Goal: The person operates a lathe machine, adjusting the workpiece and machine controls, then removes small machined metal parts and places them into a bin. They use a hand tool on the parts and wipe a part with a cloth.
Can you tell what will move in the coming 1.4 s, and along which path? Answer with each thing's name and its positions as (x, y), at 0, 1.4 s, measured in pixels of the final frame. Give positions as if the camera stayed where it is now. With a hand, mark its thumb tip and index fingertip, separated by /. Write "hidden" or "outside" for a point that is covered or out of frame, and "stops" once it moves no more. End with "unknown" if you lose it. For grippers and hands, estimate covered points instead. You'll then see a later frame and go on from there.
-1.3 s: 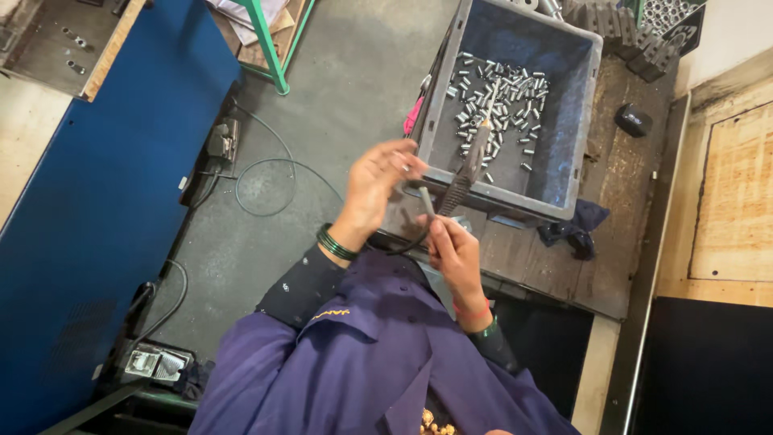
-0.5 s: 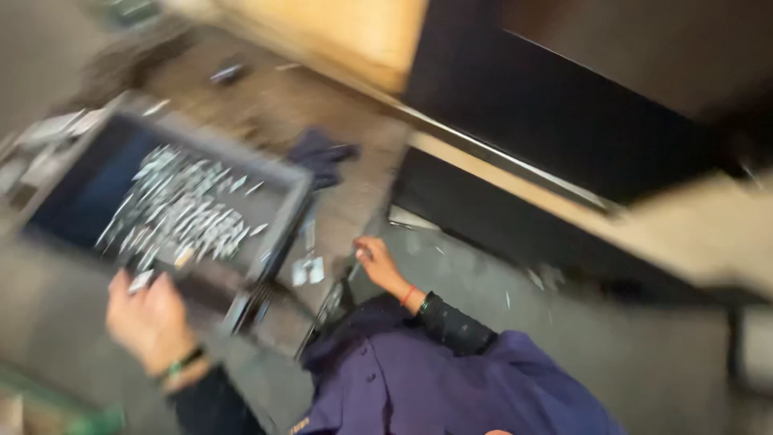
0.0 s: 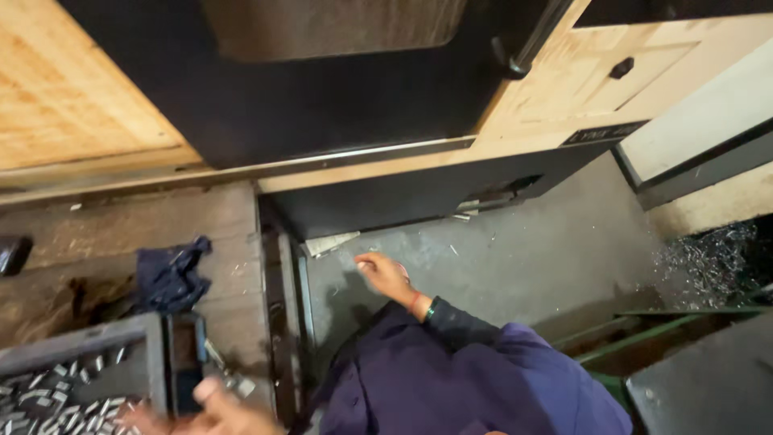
black sliding lathe door: (332, 73) (179, 56)
left hand: (224, 348)/(167, 365) (216, 91)/(199, 105)
right hand: (361, 265)/(357, 259) outside

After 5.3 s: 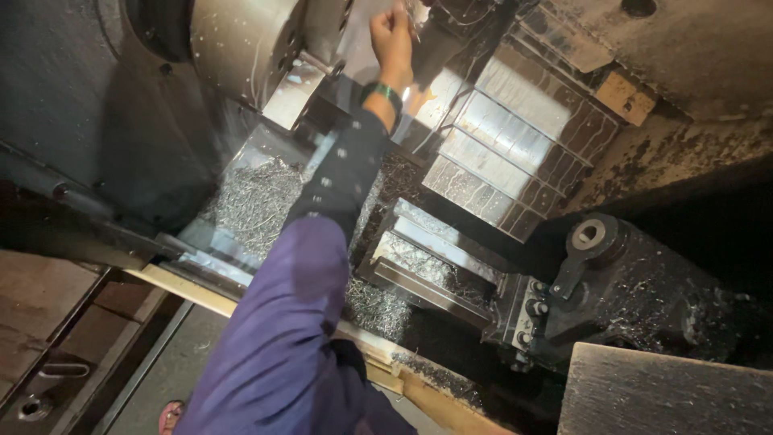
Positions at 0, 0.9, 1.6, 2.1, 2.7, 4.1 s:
small machined metal bush: (414, 14) (339, 249) (310, 299) (313, 298) (323, 279) outside
left hand: outside/(407, 14) (334, 250)/(336, 242) (303, 286)/(314, 273) (303, 289)/(315, 288) (306, 276)/(318, 274) outside

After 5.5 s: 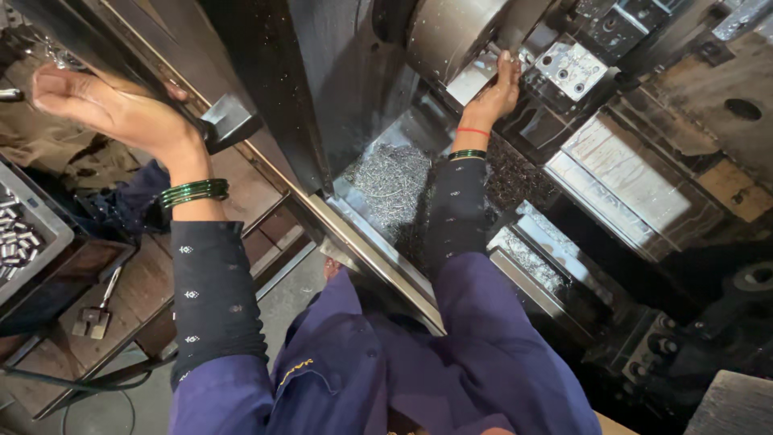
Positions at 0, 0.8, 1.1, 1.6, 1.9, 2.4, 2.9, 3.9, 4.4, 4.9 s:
left hand: (58, 85)/(65, 59) (50, 83)/(66, 59) (55, 83)/(64, 57) (63, 82)/(66, 58) (52, 80)/(67, 58) (49, 81)/(71, 61) (74, 84)/(54, 64) (64, 76)/(67, 58) (64, 62)/(72, 59) (54, 83)/(82, 59)
right hand: (512, 48)/(517, 43) (513, 53)/(518, 49) (514, 54)/(518, 51) (517, 52)/(518, 55) (518, 50)/(515, 55) (519, 58)/(515, 56) (518, 60)/(515, 60) (529, 49)/(514, 53) (528, 42)/(520, 41) (524, 47)/(516, 45)

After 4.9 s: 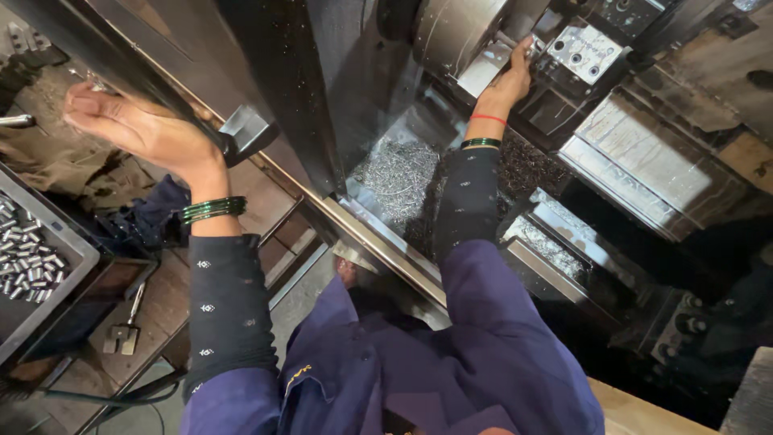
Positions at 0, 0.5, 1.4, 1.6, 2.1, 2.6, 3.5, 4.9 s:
black sliding lathe door: (217, 73) (217, 73) (217, 73) (217, 73) (217, 73) (241, 91) (379, 170) (166, 299)
small machined metal bush: (94, 83) (94, 83) (96, 83) (98, 83) (96, 81) (104, 73) hidden (453, 308)
left hand: (82, 106)/(105, 79) (104, 91)/(103, 81) (91, 108)/(108, 88) (94, 99)/(101, 78) (83, 101)/(109, 82) (95, 100)/(105, 76) (311, 172)/(335, 156) (437, 301)/(449, 297)
right hand: (532, 33)/(523, 32) (538, 37)/(527, 34) (536, 31)/(524, 32) (538, 29)/(525, 35) (540, 30)/(524, 45) (523, 67)/(512, 73) outside (431, 346)/(440, 334)

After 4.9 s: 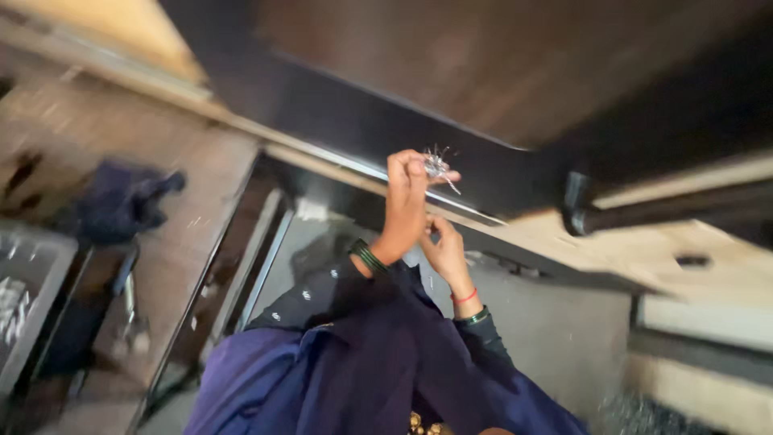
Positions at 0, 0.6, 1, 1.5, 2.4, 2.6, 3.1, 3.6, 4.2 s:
small machined metal bush: (432, 166) (180, 361) (194, 376) (185, 406) (97, 407) (107, 395) (106, 393) (105, 390) (118, 378)
dark blue cloth: (118, 199) (118, 199) (125, 189) (127, 185) (103, 241) stops
left hand: (416, 164)/(425, 160) (164, 377)/(175, 366) (189, 393)/(193, 381) (187, 421)/(185, 412) (96, 419)/(99, 397) (104, 414)/(109, 392) (102, 410)/(115, 380) (104, 404)/(129, 366) (123, 385)/(139, 361)
right hand: (419, 232)/(423, 220) (201, 190)/(190, 162) (151, 179)/(143, 168) (136, 183)/(124, 169) (103, 401)/(72, 417) (96, 381)/(83, 388) (119, 395)/(61, 408) (120, 387)/(83, 408) (131, 379)/(98, 384)

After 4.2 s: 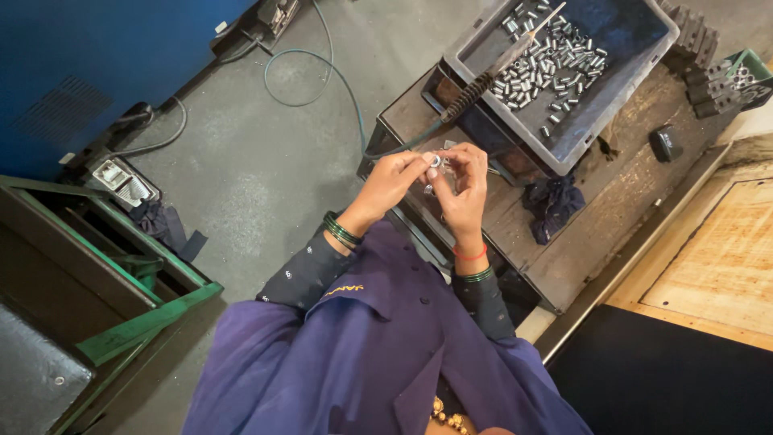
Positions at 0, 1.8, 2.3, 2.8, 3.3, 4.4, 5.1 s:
small machined metal bush: (435, 161) (267, 176) (259, 176) (280, 201) (288, 162) (197, 134) (192, 132)
air blow gun with long nozzle: (495, 69) (495, 69) (495, 69) (495, 69) (495, 69) (292, 167) (281, 161)
left hand: (427, 161)/(434, 173) (264, 172)/(268, 169) (258, 174)/(259, 174) (280, 198)/(278, 195) (281, 158)/(282, 157) (178, 128)/(179, 122) (176, 121)/(174, 114)
right hand: (431, 169)/(442, 152) (326, 221)/(307, 216) (358, 155)/(349, 148) (472, 198)/(474, 189) (457, 117)/(498, 104) (310, 184)/(298, 162) (299, 178)/(285, 155)

